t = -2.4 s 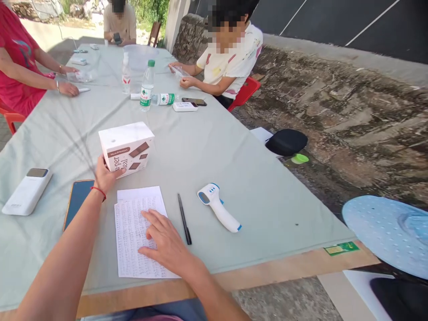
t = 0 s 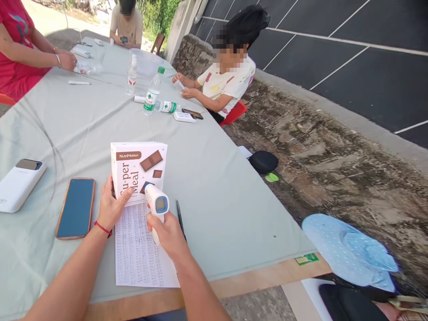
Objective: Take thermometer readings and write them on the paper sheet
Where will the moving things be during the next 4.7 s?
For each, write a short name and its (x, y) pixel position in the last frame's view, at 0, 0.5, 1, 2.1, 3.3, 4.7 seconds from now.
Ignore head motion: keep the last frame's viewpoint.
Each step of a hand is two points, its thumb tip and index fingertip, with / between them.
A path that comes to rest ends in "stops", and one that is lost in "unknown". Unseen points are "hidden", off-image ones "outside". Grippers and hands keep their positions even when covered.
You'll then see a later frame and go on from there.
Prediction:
white and blue infrared thermometer: (156, 209) (202, 208) (231, 208) (207, 210) stops
black pen: (181, 219) (181, 219) (181, 219) (189, 224) (187, 229) (189, 229)
right hand: (148, 214)/(149, 220) (192, 214)/(187, 220) (219, 210)/(212, 216) (180, 217)/(181, 207) (164, 221)/(164, 224) (167, 220)/(167, 224)

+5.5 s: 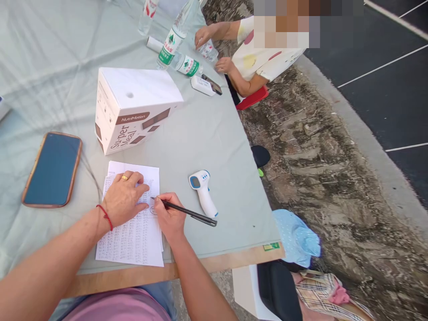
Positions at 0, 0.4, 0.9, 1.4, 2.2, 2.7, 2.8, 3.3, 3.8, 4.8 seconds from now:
white Super Meal box: (134, 108) (134, 108) (134, 108) (127, 110) (147, 140) (147, 143) (148, 142) (146, 142) (126, 115) (143, 94)
white and blue infrared thermometer: (203, 193) (203, 193) (203, 193) (195, 181) (158, 191) (157, 193) (157, 193) (161, 194) (192, 187) (204, 195)
black pen: (185, 211) (183, 211) (182, 213) (191, 209) (191, 209) (191, 209) (191, 209) (191, 209) (191, 209) (195, 215)
left hand: (145, 203)/(145, 192) (145, 203)/(145, 192) (139, 183)/(135, 174) (120, 138)/(98, 111) (130, 155)/(125, 141) (131, 155)/(124, 140) (132, 156)/(124, 140) (130, 158)/(119, 141) (119, 152)/(98, 126) (147, 201)/(146, 191)
right hand: (158, 198)/(158, 202) (158, 198)/(158, 201) (172, 193)/(167, 184) (192, 188)/(200, 184) (148, 197)/(142, 203) unknown

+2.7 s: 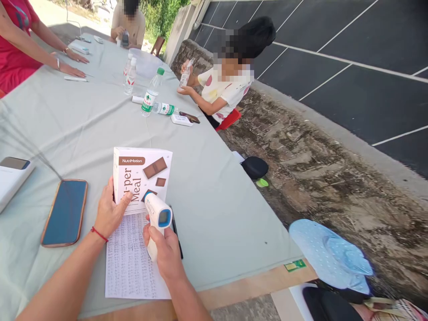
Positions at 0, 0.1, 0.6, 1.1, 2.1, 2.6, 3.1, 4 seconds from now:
white Super Meal box: (142, 180) (142, 179) (141, 179) (124, 161) (134, 148) stops
white and blue infrared thermometer: (157, 221) (157, 222) (159, 222) (188, 213) (204, 218) stops
black pen: (177, 232) (177, 232) (177, 232) (177, 232) (184, 239) (190, 236) (187, 242) (189, 242)
left hand: (131, 191)/(125, 178) (132, 191)/(125, 178) (131, 193)/(121, 179) (122, 188)/(104, 170) (151, 230)/(150, 221) stops

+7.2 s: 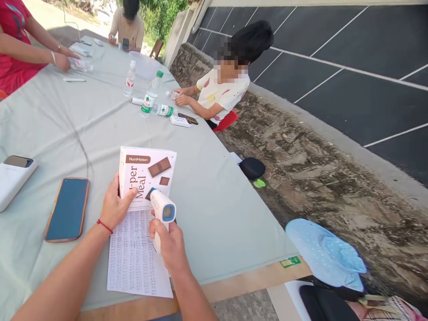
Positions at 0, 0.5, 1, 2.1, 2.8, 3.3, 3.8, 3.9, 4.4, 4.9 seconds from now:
white Super Meal box: (146, 177) (147, 178) (146, 178) (136, 150) stops
white and blue infrared thermometer: (162, 214) (162, 215) (162, 215) (202, 204) (201, 215) stops
left hand: (137, 188)/(128, 174) (137, 190)/(130, 174) (136, 190)/(126, 177) (143, 211)/(146, 211) (143, 222)/(146, 206) (144, 222)/(145, 213) stops

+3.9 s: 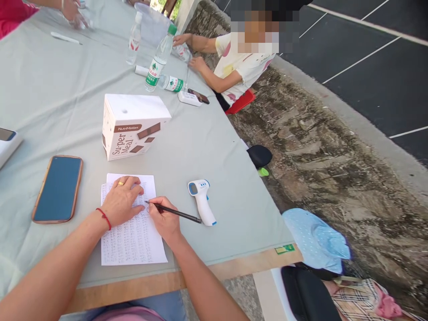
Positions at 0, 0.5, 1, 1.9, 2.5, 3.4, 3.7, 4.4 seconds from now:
white Super Meal box: (134, 126) (134, 126) (134, 126) (134, 126) (131, 126) (138, 154) (140, 158) (140, 158)
white and blue infrared thermometer: (202, 201) (202, 201) (202, 201) (202, 201) (199, 192) (163, 171) (161, 175) (170, 179)
black pen: (174, 211) (175, 211) (177, 211) (176, 212) (161, 209) stops
left hand: (140, 205)/(141, 197) (140, 205)/(141, 197) (140, 205)/(141, 197) (140, 205)/(141, 197) (117, 149)/(94, 130) (126, 163)/(121, 153) (129, 166)/(120, 152) (125, 166)/(121, 156)
right hand: (151, 205)/(149, 205) (152, 204)/(150, 204) (154, 203)/(151, 203) (155, 203)/(153, 205) (190, 196)/(203, 187) (153, 177)/(150, 192) (151, 182)/(148, 192) (161, 187)/(155, 193)

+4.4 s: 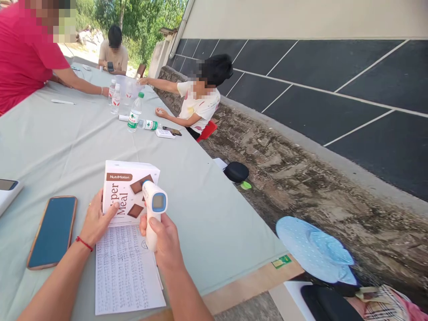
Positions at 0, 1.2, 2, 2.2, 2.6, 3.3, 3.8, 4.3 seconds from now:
white Super Meal box: (130, 193) (120, 165) stops
white and blue infrared thermometer: (154, 208) (182, 214) (189, 224) stops
black pen: (157, 239) (157, 239) (164, 234) (182, 249) (186, 247) (179, 251) stops
left hand: (118, 200)/(115, 191) (118, 205)/(120, 202) (138, 232)/(141, 231) (138, 239)/(140, 233) (139, 241)/(140, 233) stops
right hand: (148, 216)/(144, 223) (178, 226)/(182, 216) (166, 228)/(163, 217) (165, 233)/(161, 231) (154, 240)/(153, 240) (149, 243)/(148, 245) stops

